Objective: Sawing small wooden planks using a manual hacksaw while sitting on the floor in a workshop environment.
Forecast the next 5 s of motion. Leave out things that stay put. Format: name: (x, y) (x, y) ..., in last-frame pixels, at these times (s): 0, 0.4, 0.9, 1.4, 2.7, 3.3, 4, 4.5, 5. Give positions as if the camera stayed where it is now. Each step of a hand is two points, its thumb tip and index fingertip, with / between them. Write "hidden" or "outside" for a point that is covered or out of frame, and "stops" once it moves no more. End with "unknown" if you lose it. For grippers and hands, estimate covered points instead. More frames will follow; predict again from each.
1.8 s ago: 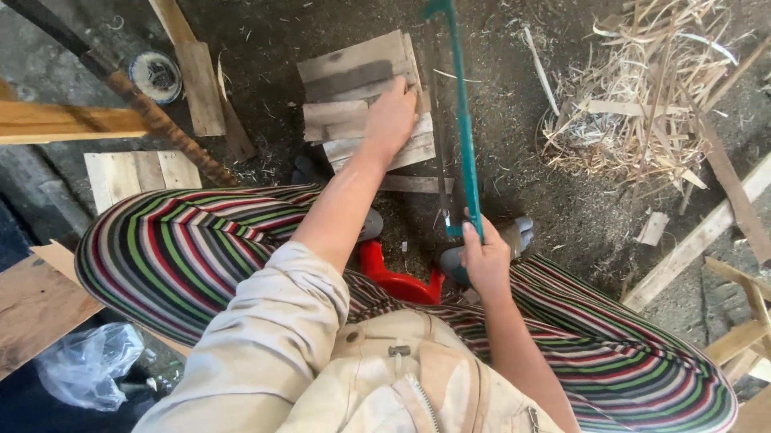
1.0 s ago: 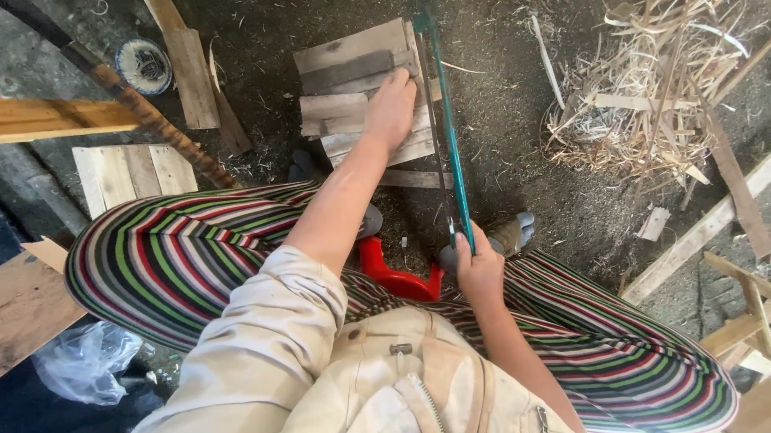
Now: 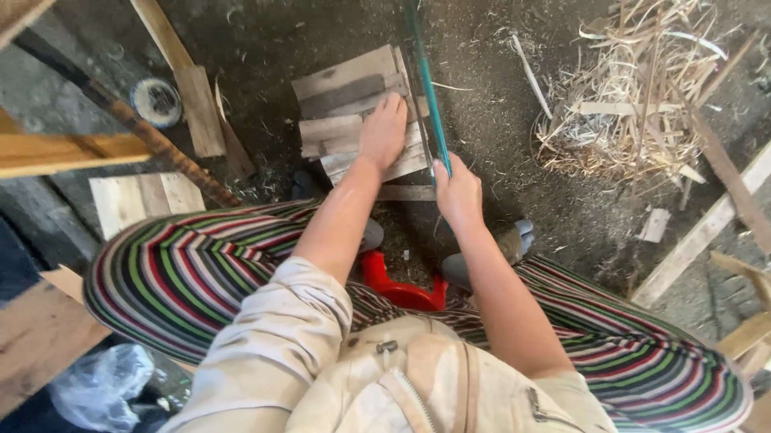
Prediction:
teal hacksaw: (428, 84) (439, 135) (440, 141) (429, 100) (446, 134) (445, 152) (447, 137) (438, 133) (434, 94)
right hand: (437, 165)/(440, 156) (454, 226)/(455, 219) (457, 240)/(459, 230) (441, 185)/(445, 178) (464, 230)/(464, 220) (467, 246)/(469, 235) (460, 232)/(462, 220) (452, 220)/(456, 206) (447, 170)/(451, 159)

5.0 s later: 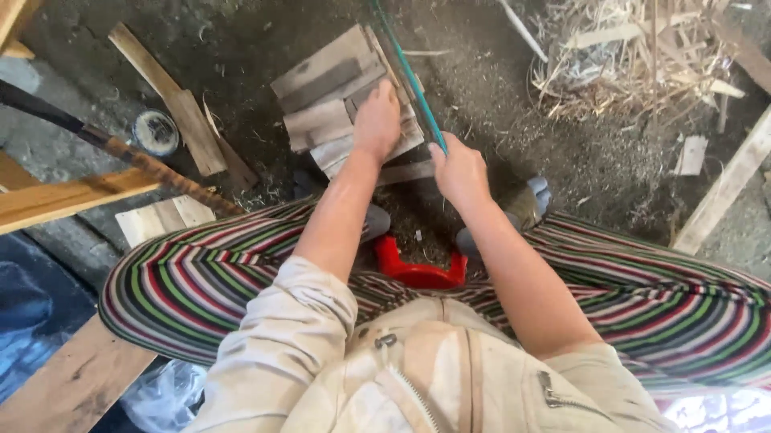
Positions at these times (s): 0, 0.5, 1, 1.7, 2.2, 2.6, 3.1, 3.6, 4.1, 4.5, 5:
teal hacksaw: (407, 72) (429, 116) (431, 128) (432, 120) (443, 129) (425, 93) (422, 94) (428, 112) (428, 112) (423, 101) (420, 100)
short gray-brown wooden plank: (383, 96) (383, 96) (384, 97) (384, 99) (384, 100) (387, 100) (382, 98) (388, 110) (388, 113) (387, 115) (389, 108)
left hand: (393, 97)/(389, 98) (394, 97)/(390, 98) (392, 94)/(387, 100) (393, 92)/(388, 98) (396, 95)/(390, 102) (398, 98)/(395, 102) (390, 108)/(386, 91) (383, 85)/(381, 68) (393, 88)/(390, 76) (395, 90)/(395, 98) (392, 102)/(389, 94)
right hand: (436, 151)/(439, 137) (467, 211)/(469, 195) (467, 223)/(471, 204) (468, 220)/(471, 203) (479, 219)/(482, 204) (450, 174)/(450, 167) (450, 182)/(450, 170) (457, 201)/(458, 186) (456, 212)/(456, 197) (445, 190)/(446, 185) (447, 193)/(452, 182)

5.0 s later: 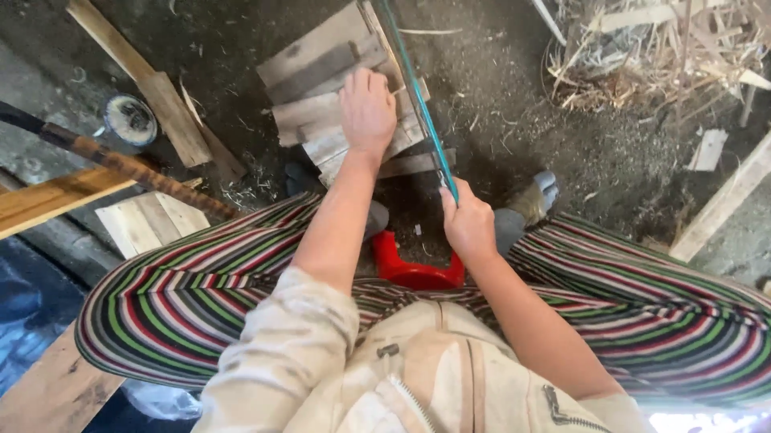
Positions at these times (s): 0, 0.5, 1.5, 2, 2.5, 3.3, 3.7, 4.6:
teal hacksaw: (417, 94) (418, 112) (418, 107) (421, 112) (417, 115) (427, 79) (413, 90) (429, 133)
left hand: (387, 95)/(384, 86) (393, 115)/(387, 86) (392, 111)/(389, 94) (395, 106)/(390, 102) (387, 118)/(386, 95) (395, 116)/(394, 90) (393, 117)/(388, 86) (389, 116)/(389, 93)
right hand: (445, 194)/(451, 181) (450, 213)/(455, 197) (452, 209)/(448, 206) (458, 217)/(456, 208) (451, 215)/(450, 206) (437, 154)/(435, 156) (441, 182)/(442, 170) (469, 241)/(469, 228)

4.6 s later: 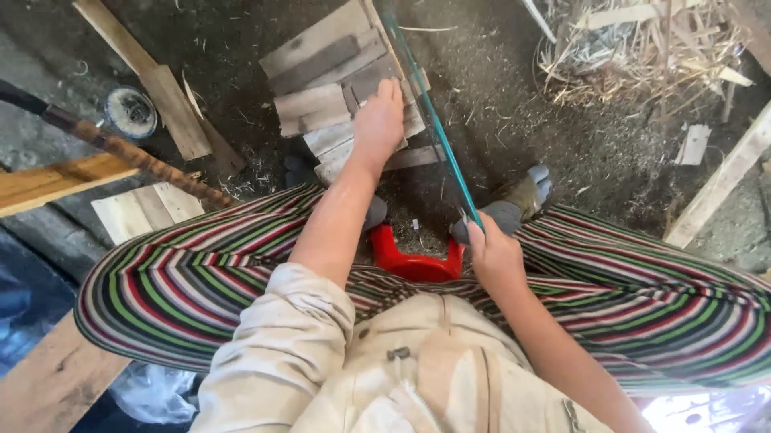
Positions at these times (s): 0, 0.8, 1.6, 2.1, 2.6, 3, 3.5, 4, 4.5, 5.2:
teal hacksaw: (432, 118) (427, 102) (418, 61) (415, 44) (430, 67) (432, 99) (416, 53) (445, 112) (433, 110) (432, 113)
left hand: (391, 105)/(391, 81) (400, 87)/(397, 81) (392, 101)/(392, 75) (395, 102)/(394, 77) (398, 95)/(399, 77) (395, 100)/(393, 75) (398, 103)/(389, 76) (398, 109)/(392, 84) (399, 107)/(394, 92) (397, 84)/(391, 84)
right hand: (472, 226)/(472, 214) (465, 205)/(468, 193) (438, 149)/(441, 147) (431, 115)/(431, 126) (446, 145)/(445, 143) (463, 203)/(459, 194) (444, 148)/(443, 139) (486, 226)/(484, 211) (480, 222)/(478, 208) (478, 225)/(478, 210)

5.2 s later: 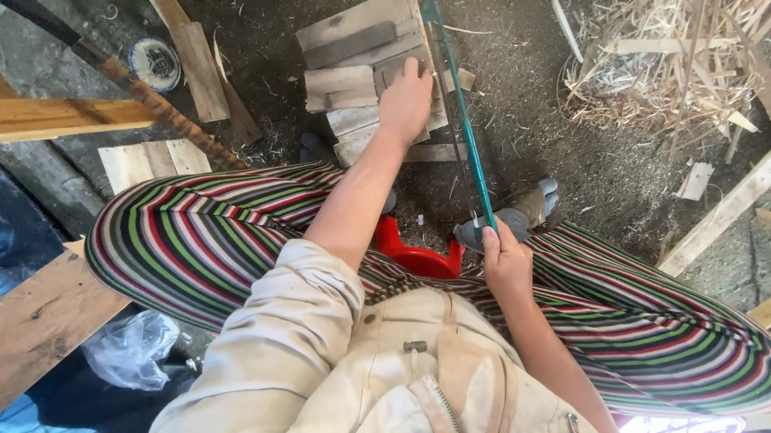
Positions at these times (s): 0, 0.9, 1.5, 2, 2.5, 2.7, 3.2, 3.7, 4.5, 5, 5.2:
teal hacksaw: (461, 114) (448, 61) (468, 117) (445, 40) (456, 104) (463, 101) (473, 102) (454, 57) (463, 93) (460, 103) (455, 113)
left hand: (428, 79)/(420, 78) (427, 97)/(423, 94) (429, 84)/(423, 84) (433, 86)/(426, 83) (429, 84)/(423, 80) (428, 84)/(422, 84) (430, 89)/(425, 85) (429, 89)/(422, 86) (429, 79)/(423, 75) stops
right hand: (488, 232)/(489, 218) (464, 153)/(467, 147) (498, 225)/(499, 211) (458, 127)/(463, 119) (481, 210)/(486, 200) (490, 211)/(489, 203) (496, 210)/(490, 209) (463, 144)/(468, 137) (478, 201)/(481, 191) (489, 215)/(489, 206) (483, 225)/(486, 210)

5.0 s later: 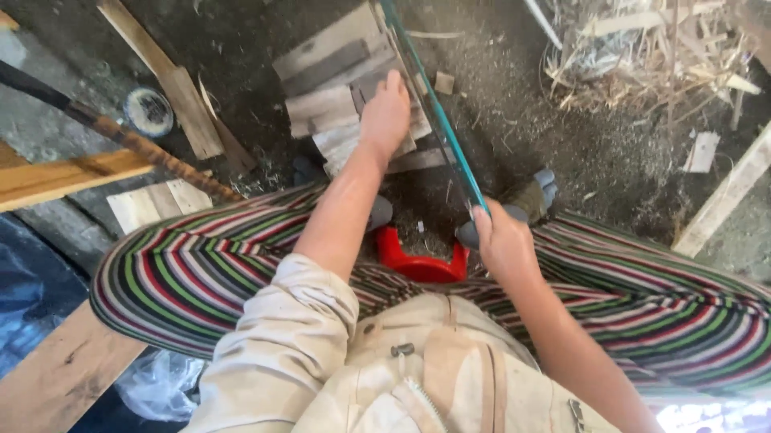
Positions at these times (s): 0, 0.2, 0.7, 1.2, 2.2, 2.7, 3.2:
teal hacksaw: (436, 108) (433, 118) (437, 110) (429, 86) (536, 122) outside outside
short gray-brown wooden plank: (387, 89) (387, 86) (389, 87) (386, 83) (386, 85) (371, 99) (406, 98)
small square wood piece: (445, 83) (445, 83) (445, 83) (445, 83) (445, 83) (445, 83) (465, 76)
left hand: (403, 88)/(398, 89) (403, 88)/(399, 89) (404, 87)/(399, 88) (400, 84)/(394, 77) (399, 102)/(390, 76) (386, 108)/(381, 96) (470, 84)/(468, 83)
right hand: (478, 214)/(479, 205) (475, 224)/(477, 209) (468, 215)/(472, 201) (457, 181)/(461, 173) (569, 236)/(545, 233) outside outside

